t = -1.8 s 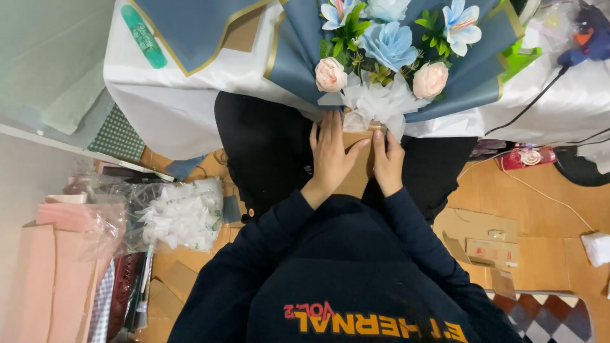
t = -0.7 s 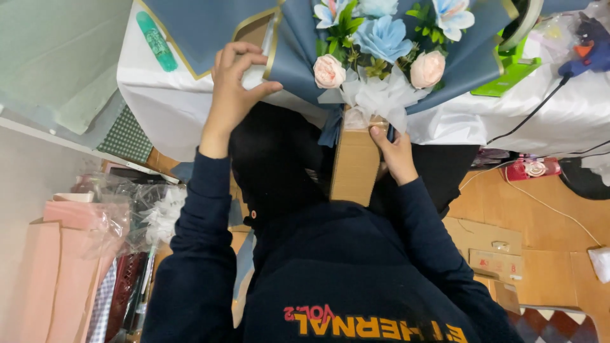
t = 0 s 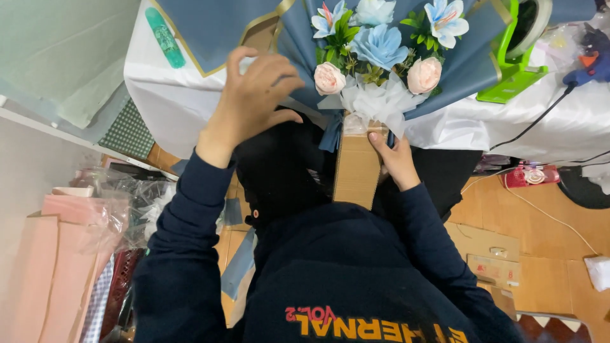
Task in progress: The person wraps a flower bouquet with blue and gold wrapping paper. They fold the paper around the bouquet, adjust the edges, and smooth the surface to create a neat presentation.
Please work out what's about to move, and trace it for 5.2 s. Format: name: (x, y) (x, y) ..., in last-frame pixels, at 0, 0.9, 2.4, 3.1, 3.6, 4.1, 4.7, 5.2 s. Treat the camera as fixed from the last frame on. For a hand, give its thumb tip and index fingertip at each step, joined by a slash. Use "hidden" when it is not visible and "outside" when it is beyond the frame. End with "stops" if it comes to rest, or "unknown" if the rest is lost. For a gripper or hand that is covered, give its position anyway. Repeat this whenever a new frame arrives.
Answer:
blue and pink flower bouquet with cardboard base: (376, 71) (379, 72) (377, 67) (381, 70) (379, 67) (377, 52) (392, 89) (392, 88)
left hand: (303, 115)/(298, 84) (282, 93)/(268, 43) (264, 47)/(260, 16) (281, 25)/(278, 7) outside/(288, 1) outside (349, 139)/(328, 101) (369, 122)/(349, 101)
right hand: (371, 133)/(378, 116) (374, 134)/(382, 116) (532, 92)/(525, 89) (507, 56)/(507, 38) (510, 5)/(520, 11) (581, 36)/(567, 47) (359, 144)/(377, 138) (364, 141)/(366, 135)

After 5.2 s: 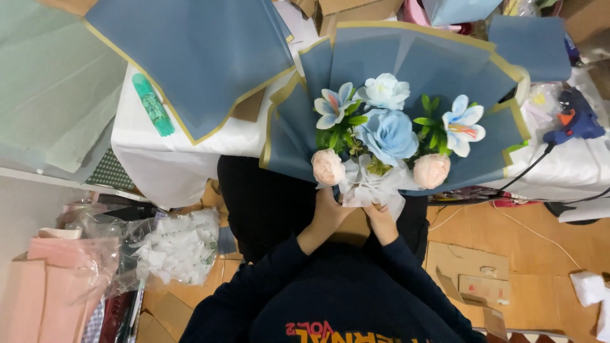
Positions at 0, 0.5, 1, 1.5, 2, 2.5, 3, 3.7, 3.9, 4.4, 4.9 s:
blue and pink flower bouquet with cardboard base: (384, 152) (412, 78) (415, 77) (395, 68) (387, 96) (362, 109) (363, 120) (363, 119) (364, 118) stops
left hand: (363, 194)/(343, 168) (378, 144)/(351, 116) (382, 125)/(367, 102) (368, 132)/(347, 102) (358, 165)/(335, 137) (244, 144)/(223, 97) (290, 30)/(273, 29) (232, 22)/outside (223, 36)/(227, 28) outside/(283, 13) outside
right hand: (358, 197)/(359, 189) (380, 144)/(387, 146) (381, 156)/(383, 148) (373, 136)/(381, 142) (365, 159)/(384, 139) (357, 172)/(382, 143) (354, 175)/(369, 151) (356, 175)/(371, 158) (356, 174)/(370, 158) (362, 171)/(369, 148) (360, 173)/(376, 149)

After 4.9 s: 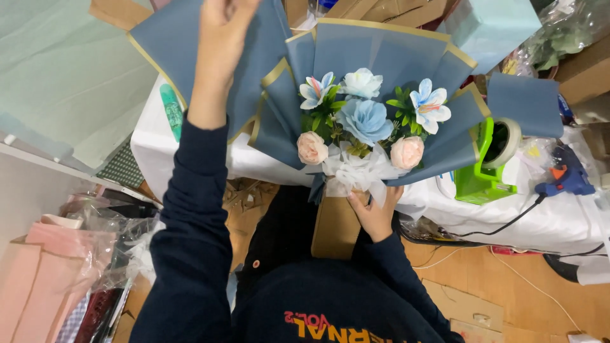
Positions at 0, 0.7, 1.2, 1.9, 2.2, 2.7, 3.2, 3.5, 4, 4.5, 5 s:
blue and pink flower bouquet with cardboard base: (361, 138) (366, 132) (366, 137) (365, 136) (365, 136) (364, 137) (364, 138) (365, 138) (365, 134) (436, 128) (420, 91)
blue wrapping paper sheet with gold border: (186, 48) (186, 48) (186, 48) (186, 48) (186, 48) (186, 48) (186, 48) (186, 48) (186, 48) (186, 48) (222, 56)
left hand: outside (290, 191)/(248, 174) (280, 96)/(265, 114) (233, 102)/(243, 118) (257, 115)/(250, 142) (271, 158)/(264, 118) (218, 79)/(225, 71) (264, 95)/(270, 92) (201, 60)/(218, 43) (262, 128)/(240, 97) (221, 95)/(225, 69)
right hand: (350, 191)/(367, 171) (349, 193)/(374, 172) (349, 193)/(376, 169) (348, 193)/(373, 171) (348, 195)/(371, 172) (348, 194)/(370, 174) (349, 193)/(368, 175) (349, 191)/(369, 171) (350, 191)/(375, 167) (415, 190)/(430, 187) (400, 161)/(408, 149)

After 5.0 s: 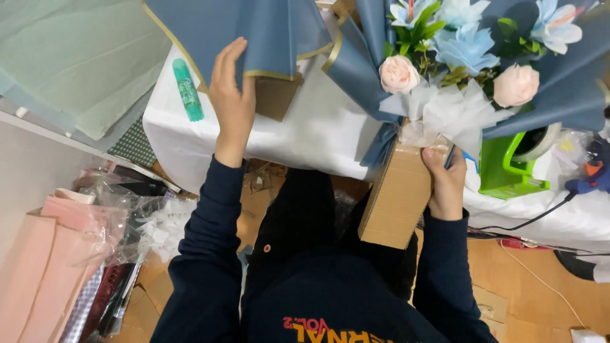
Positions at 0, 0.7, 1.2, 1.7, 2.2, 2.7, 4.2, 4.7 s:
blue and pink flower bouquet with cardboard base: (457, 74) (414, 61) (405, 69) stops
blue wrapping paper sheet with gold border: (243, 29) (189, 60) (132, 67) (38, 93) outside (23, 126) (403, 172) (404, 180)
left hand: (240, 72)/(246, 43) (119, 77)/(114, 45) (16, 90)/(29, 66) outside outside outside (353, 106)/(342, 111) (343, 92)/(334, 98)
right hand: (427, 150)/(435, 137) (412, 120)/(420, 117) (339, 215)/(331, 179) (261, 90)/(288, 59) (252, 49)/(261, 49) (297, 32)/(305, 33) unknown

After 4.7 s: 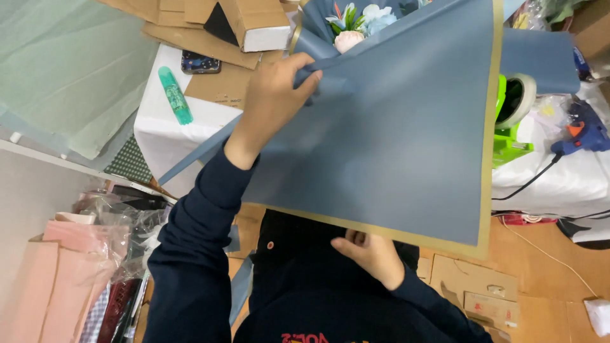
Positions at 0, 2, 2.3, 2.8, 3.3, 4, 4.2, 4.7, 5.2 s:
blue wrapping paper sheet with gold border: (381, 143) (455, 121) (391, 112) (390, 116) (405, 123) (404, 63) (395, 50) (386, 50) (382, 53)
left hand: (318, 73)/(311, 80) (320, 188)/(337, 200) (318, 192)/(316, 191) (316, 190)/(308, 157) (322, 183)/(323, 171) (313, 106)/(305, 85) (308, 100)/(315, 87) (310, 101)/(314, 87) (307, 103)/(298, 83)
right hand: (332, 241)/(336, 223) (557, 217)/(555, 207) (471, 212)/(462, 191) (456, 190)/(474, 171) (463, 197)/(487, 179) (477, 118)/(500, 110) (461, 102)/(470, 98) (448, 104)/(460, 95) (446, 106)/(453, 93)

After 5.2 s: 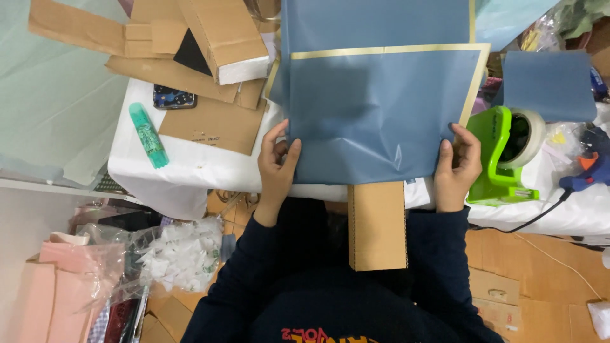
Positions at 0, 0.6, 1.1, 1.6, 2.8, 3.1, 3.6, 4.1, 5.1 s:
blue wrapping paper sheet with gold border: (376, 86) (378, 82) (375, 82) (375, 80) (291, 193) (296, 164) (308, 157) (308, 159) (292, 171)
left hand: (294, 142)/(283, 120) (294, 143)/(288, 127) (301, 143)/(298, 134) (295, 137)/(283, 143) (238, 209)/(238, 195) (251, 206)/(243, 189) (244, 202)/(246, 190) (249, 203)/(253, 196) (249, 211)/(251, 200)
right hand: (448, 141)/(456, 128) (448, 141)/(453, 130) (451, 144)/(470, 129) (451, 142)/(477, 124) (384, 275)/(380, 273) (391, 240)/(388, 221) (390, 212)/(390, 206) (388, 213)/(389, 210) (369, 223)/(377, 219)

